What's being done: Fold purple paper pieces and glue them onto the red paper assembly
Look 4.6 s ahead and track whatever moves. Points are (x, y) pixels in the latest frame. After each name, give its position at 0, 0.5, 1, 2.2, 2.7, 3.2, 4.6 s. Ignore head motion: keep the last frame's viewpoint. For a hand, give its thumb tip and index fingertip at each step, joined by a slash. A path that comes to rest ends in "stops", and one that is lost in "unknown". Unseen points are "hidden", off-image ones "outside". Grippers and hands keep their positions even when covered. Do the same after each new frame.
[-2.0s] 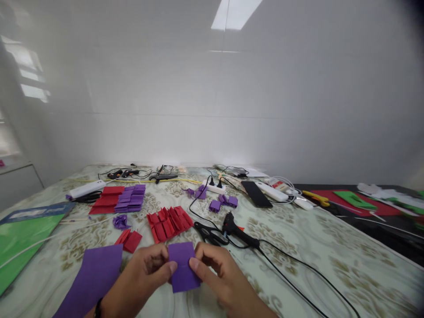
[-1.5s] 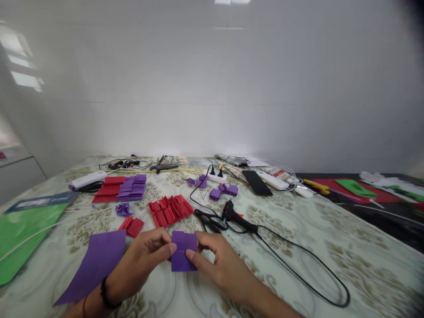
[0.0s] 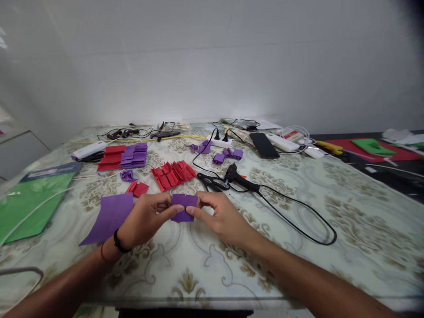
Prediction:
small folded purple paper: (184, 207) (182, 218) (181, 213) (181, 208) (182, 217) stops
left hand: (183, 207)/(175, 216) (182, 211)/(167, 224) (179, 205)/(167, 222) (182, 210)/(181, 192) (183, 212)/(183, 215) (185, 215)/(184, 206) (182, 205)/(184, 199)
right hand: (186, 207)/(197, 218) (184, 209)/(195, 221) (186, 206)/(195, 214) (188, 207)/(182, 202) (188, 213)/(191, 221) (187, 210)/(186, 211) (187, 210)/(185, 209)

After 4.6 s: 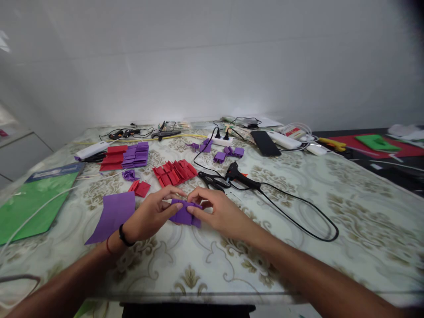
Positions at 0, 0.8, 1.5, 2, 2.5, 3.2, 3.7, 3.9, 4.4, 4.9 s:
small folded purple paper: (185, 213) (186, 193) (187, 195) (185, 192) (185, 191) (186, 192) (182, 194) stops
left hand: (184, 203)/(186, 197) (182, 213)/(181, 192) (180, 204)/(189, 194) (179, 200)/(185, 193) (181, 201)/(180, 199) (183, 204)/(181, 200) (182, 200)/(177, 204) stops
right hand: (188, 208)/(187, 207) (190, 201)/(188, 199) (188, 207)/(188, 197) (190, 203)/(187, 198) (190, 204)/(188, 199) (191, 201)/(193, 198) (186, 204)/(189, 205) (187, 202)/(190, 207) (187, 205)/(191, 208) (189, 203)/(193, 212)

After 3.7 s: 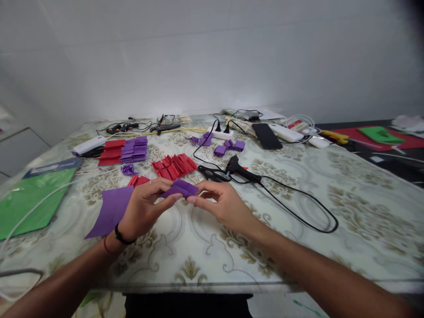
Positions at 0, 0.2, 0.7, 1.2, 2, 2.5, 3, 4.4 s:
small folded purple paper: (182, 188) (182, 188) (181, 190) (180, 191) (185, 190) (185, 196) (186, 202) (189, 199)
left hand: (181, 194)/(176, 198) (181, 196)/(177, 200) (181, 196)/(176, 201) (181, 197)/(177, 201) (183, 198)/(177, 200) (181, 202)/(177, 193) (182, 205)/(186, 203) (176, 201)/(180, 204)
right hand: (185, 198)/(188, 199) (186, 196)/(189, 201) (186, 199)/(190, 202) (188, 197)/(193, 206) (187, 197)/(193, 207) (189, 199)/(191, 205) (192, 201)/(187, 204) (190, 199)/(184, 202)

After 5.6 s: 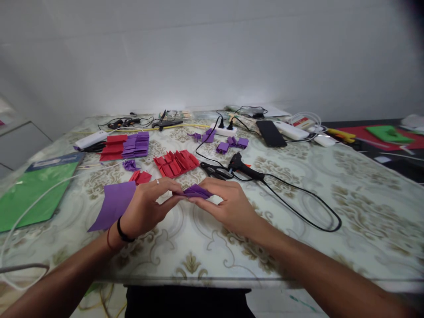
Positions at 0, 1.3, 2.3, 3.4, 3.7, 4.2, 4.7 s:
small folded purple paper: (194, 192) (196, 195) (185, 187) (192, 199) (190, 196) (186, 187) (188, 185)
left hand: (184, 197)/(183, 196) (184, 197)/(184, 197) (186, 196)/(187, 187) (180, 197)/(184, 198) (178, 197)/(180, 199) (184, 192)/(184, 195) (183, 190)/(185, 200)
right hand: (189, 199)/(190, 199) (190, 198)/(191, 202) (193, 193)/(198, 201) (202, 190)/(194, 195) (197, 191)/(193, 195) (194, 194)/(202, 202) (192, 194)/(196, 199)

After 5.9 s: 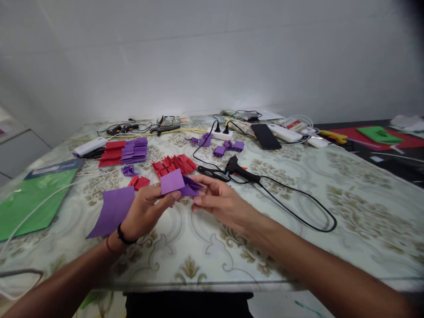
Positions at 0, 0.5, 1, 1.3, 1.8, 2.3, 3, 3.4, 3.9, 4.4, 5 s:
small folded purple paper: (179, 184) (185, 192) (187, 200) (179, 192) (181, 198) (186, 191) (182, 195) (161, 179) (179, 189) (185, 193) (181, 192)
left hand: (179, 194)/(179, 203) (185, 202)/(186, 207) (178, 208)/(184, 210) (175, 203)/(178, 209) (178, 210)/(182, 211) (176, 205)/(178, 208) (188, 209)/(183, 211) (169, 190)/(165, 200) (179, 198)/(178, 205) (182, 200)/(184, 197) (179, 197)/(171, 196)
right hand: (191, 201)/(187, 182) (185, 210)/(186, 203) (190, 216)/(191, 209) (192, 210)/(196, 204) (188, 214)/(187, 208) (190, 209)/(193, 205) (190, 212)/(192, 209) (203, 191)/(206, 190) (191, 195)/(189, 189) (195, 194)/(193, 198) (192, 198)/(192, 183)

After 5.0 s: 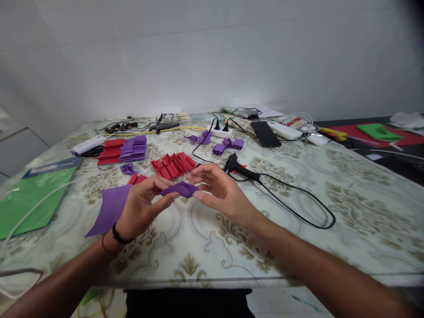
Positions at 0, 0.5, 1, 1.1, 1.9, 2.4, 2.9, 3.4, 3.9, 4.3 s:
small folded purple paper: (180, 190) (185, 197) (185, 199) (185, 196) (185, 192) (186, 182) (181, 190) (182, 195) (182, 199) (183, 195)
left hand: (178, 195)/(170, 195) (183, 198)/(182, 205) (183, 200)/(177, 213) (184, 198)/(178, 211) (182, 196)/(178, 205) (180, 191)/(175, 186) (177, 194)/(174, 193) (177, 193)/(177, 194) (177, 193)/(179, 190) (177, 197)/(183, 193)
right hand: (191, 196)/(191, 181) (186, 200)/(192, 207) (185, 204)/(195, 212) (186, 202)/(194, 210) (185, 199)/(191, 207) (188, 192)/(185, 175) (188, 203)/(177, 180) (189, 207)/(171, 184) (193, 203)/(180, 198) (192, 195)/(185, 197)

